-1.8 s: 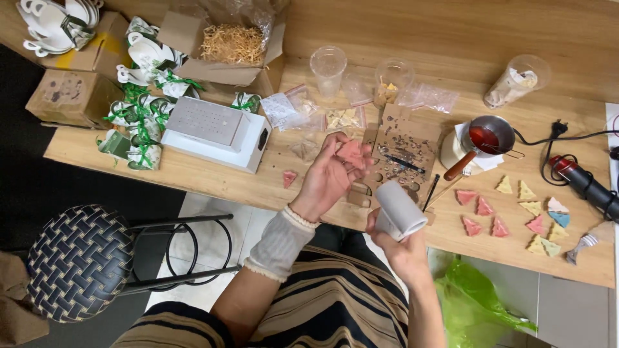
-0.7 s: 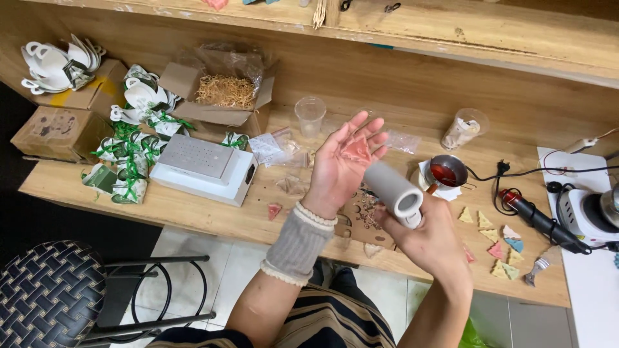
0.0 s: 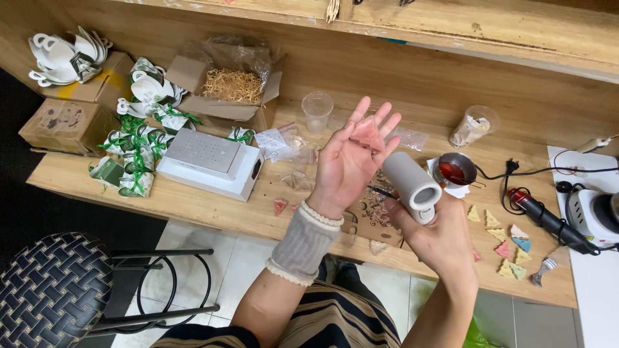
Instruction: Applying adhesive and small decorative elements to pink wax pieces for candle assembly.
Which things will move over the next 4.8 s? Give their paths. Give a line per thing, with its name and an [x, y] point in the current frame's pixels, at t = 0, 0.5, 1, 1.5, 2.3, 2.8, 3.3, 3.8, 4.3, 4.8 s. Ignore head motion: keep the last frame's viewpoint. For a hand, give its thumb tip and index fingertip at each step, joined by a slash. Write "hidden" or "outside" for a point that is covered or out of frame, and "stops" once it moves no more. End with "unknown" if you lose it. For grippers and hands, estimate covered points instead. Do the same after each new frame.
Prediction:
pink triangular wax piece: [367, 134] [367, 138] [386, 147] [397, 156] [410, 172] [414, 169] [420, 167] [422, 164] [419, 168] [471, 180]
white handheld fan: [413, 185] [412, 185] [442, 172] [440, 169] [450, 174] [459, 175] [465, 177] [462, 174] [455, 173] [527, 198]
left hand: [349, 120]/[370, 96] [351, 120]/[370, 100] [372, 128]/[397, 114] [386, 137]/[409, 119] [403, 173]/[403, 168] [405, 167]/[402, 165] [413, 168]/[410, 165] [415, 169]/[407, 163] [411, 171]/[402, 163] [417, 147]/[416, 147]
right hand: [391, 206]/[399, 197] [387, 206]/[399, 197] [397, 182]/[413, 163] [386, 182]/[417, 155] [397, 190]/[443, 149] [402, 189]/[444, 152] [407, 187]/[437, 157] [405, 185]/[444, 151] [402, 187]/[454, 148] [466, 204]/[496, 175]

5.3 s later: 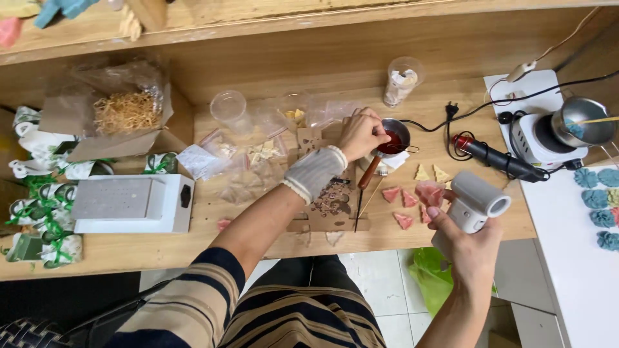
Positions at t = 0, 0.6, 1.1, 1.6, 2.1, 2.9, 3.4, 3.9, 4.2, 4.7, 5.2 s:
pink triangular wax piece: [429, 194] [420, 182] [337, 183] [301, 182] [302, 190] [309, 189] [300, 175] [303, 177] [299, 179] [306, 176] [325, 185]
white handheld fan: [476, 201] [464, 187] [368, 189] [344, 223] [349, 219] [346, 223] [312, 222] [332, 211] [452, 117] [432, 107] [375, 189]
left hand: [389, 140]/[384, 139] [394, 134]/[378, 143] [321, 152]/[357, 148] [288, 151]/[311, 153] [294, 162]/[300, 180] [290, 157]/[313, 166] [283, 157]/[301, 156] [287, 156]/[304, 158] [287, 160]/[301, 160] [295, 158]/[310, 157] [315, 162]/[335, 159]
right hand: [434, 209]/[458, 186] [421, 196]/[448, 173] [334, 208]/[370, 159] [325, 236]/[339, 201] [322, 232]/[340, 196] [328, 236]/[342, 204] [292, 242]/[303, 203] [311, 229]/[317, 199] [429, 135]/[438, 125] [415, 130]/[421, 120] [351, 213]/[353, 187]

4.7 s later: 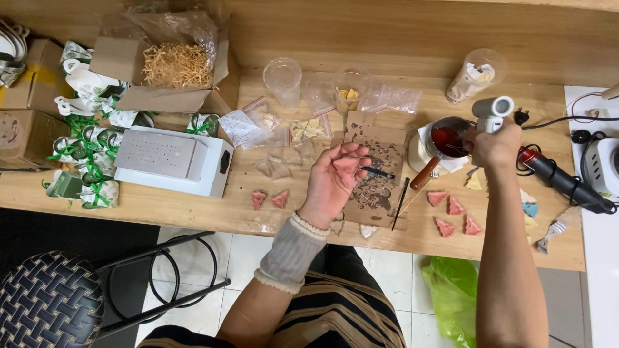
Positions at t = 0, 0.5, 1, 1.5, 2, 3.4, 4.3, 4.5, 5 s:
pink triangular wax piece: [345, 167] [366, 181] [369, 191] [375, 195] [358, 202] [356, 190] [362, 189] [361, 186] [365, 184]
white handheld fan: [492, 112] [424, 196] [420, 204] [410, 228] [396, 236] [394, 233] [388, 236] [392, 228] [416, 221]
left hand: [337, 146]/[353, 148] [360, 155]/[382, 156] [364, 164]/[387, 164] [375, 170]/[394, 168] [355, 162]/[385, 169] [351, 165]/[372, 167] [341, 159]/[384, 154] [340, 159]/[382, 150] [344, 155]/[380, 160]
right hand: [467, 134]/[476, 125] [392, 216]/[399, 189] [385, 212]/[392, 195] [389, 246]/[398, 225] [376, 254]/[388, 228] [372, 251]/[385, 235] [365, 253]/[378, 228] [370, 245]/[384, 224] [388, 236]/[404, 220]

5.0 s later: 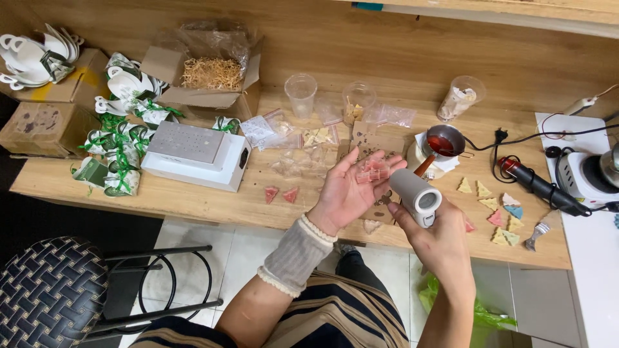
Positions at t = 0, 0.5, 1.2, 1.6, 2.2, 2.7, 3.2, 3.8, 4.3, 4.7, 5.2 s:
pink triangular wax piece: [371, 172] [374, 174] [371, 177] [370, 172] [372, 167] [359, 177] [356, 175] [358, 180] [344, 179] [349, 183] [352, 167]
white handheld fan: [416, 195] [408, 199] [404, 201] [404, 200] [399, 204] [362, 218] [370, 212] [366, 215] [369, 220] [367, 215] [395, 160]
left hand: [354, 147]/[384, 152] [366, 154]/[390, 145] [360, 156]/[389, 152] [371, 196]/[386, 143] [357, 170]/[378, 152] [353, 160]/[378, 152] [353, 155]/[376, 155] [350, 158]/[380, 160] [345, 160]/[360, 170] [348, 165]/[367, 164] [346, 142]/[374, 140]
right hand: [393, 208]/[405, 198] [388, 213]/[402, 200] [384, 215]/[399, 202] [386, 214]/[399, 199] [382, 218]/[394, 208] [362, 232]/[364, 206] [365, 227]/[372, 212] [354, 232]/[361, 209] [357, 238]/[361, 211] [356, 231]/[365, 206] [431, 169]/[398, 142]

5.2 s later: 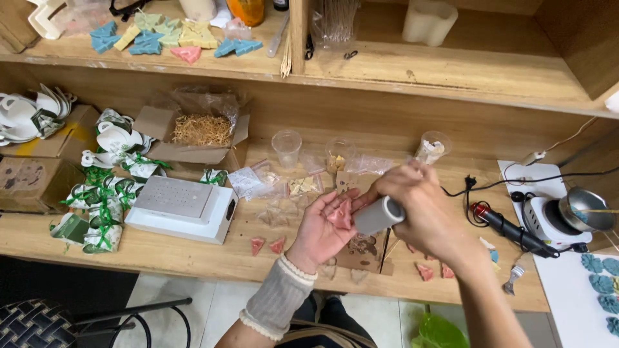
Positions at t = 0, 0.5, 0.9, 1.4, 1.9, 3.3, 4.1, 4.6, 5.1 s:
pink triangular wax piece: [339, 215] [352, 146] [354, 135] [359, 134] [366, 132] [362, 156] [312, 203] [268, 221] [271, 224]
white handheld fan: [378, 215] [382, 88] [380, 74] [389, 79] stops
white silicone mold: [429, 21] [429, 21] [429, 21] [429, 21] [431, 40] [428, 58] stops
left hand: [333, 191]/[358, 190] [351, 118]/[373, 118] [350, 106]/[375, 104] [355, 104]/[379, 104] [362, 102]/[386, 103] [347, 134]/[379, 129] [288, 184]/[320, 177] [245, 203]/[275, 195] [252, 206]/[280, 197]
right hand: [411, 218]/[380, 194] [390, 103]/[365, 89] [390, 96]/[360, 70] [413, 86]/[403, 33] [431, 54]/[444, 15] [409, 175]/[393, 175] [371, 270]/[363, 262] [371, 267]/[381, 276] [384, 284]/[390, 275]

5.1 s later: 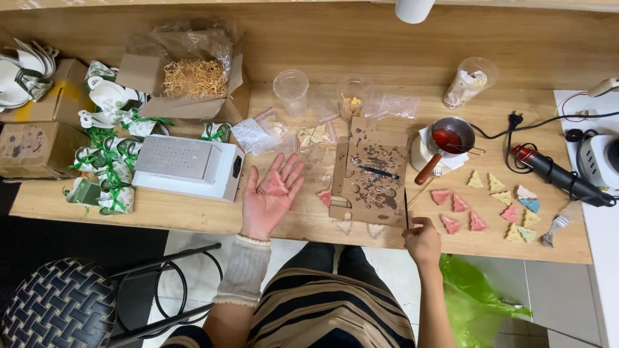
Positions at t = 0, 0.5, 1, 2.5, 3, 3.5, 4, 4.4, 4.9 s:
pink triangular wax piece: [276, 184] [363, 158] [370, 66] [363, 63] [372, 60] [383, 56] [371, 73] [357, 83] [371, 89]
thin black stick tool: [406, 210] [507, 235] [501, 180] [518, 179] [516, 182] [561, 199] [618, 241] [606, 239] [545, 244]
left hand: [253, 166]/[283, 153] [345, 129]/[380, 121] [347, 46]/[387, 27] [347, 30]/[382, 15] [357, 30]/[393, 17] [371, 21]/[404, 10] [366, 41]/[392, 29] [351, 57]/[375, 46] [350, 63]/[389, 49]
right hand: [405, 233]/[412, 223] [496, 229]/[497, 223] [519, 190]/[511, 179] [544, 187]/[538, 172] [543, 187]/[536, 175] [583, 200]/[568, 196] outside outside [551, 230]/[536, 229]

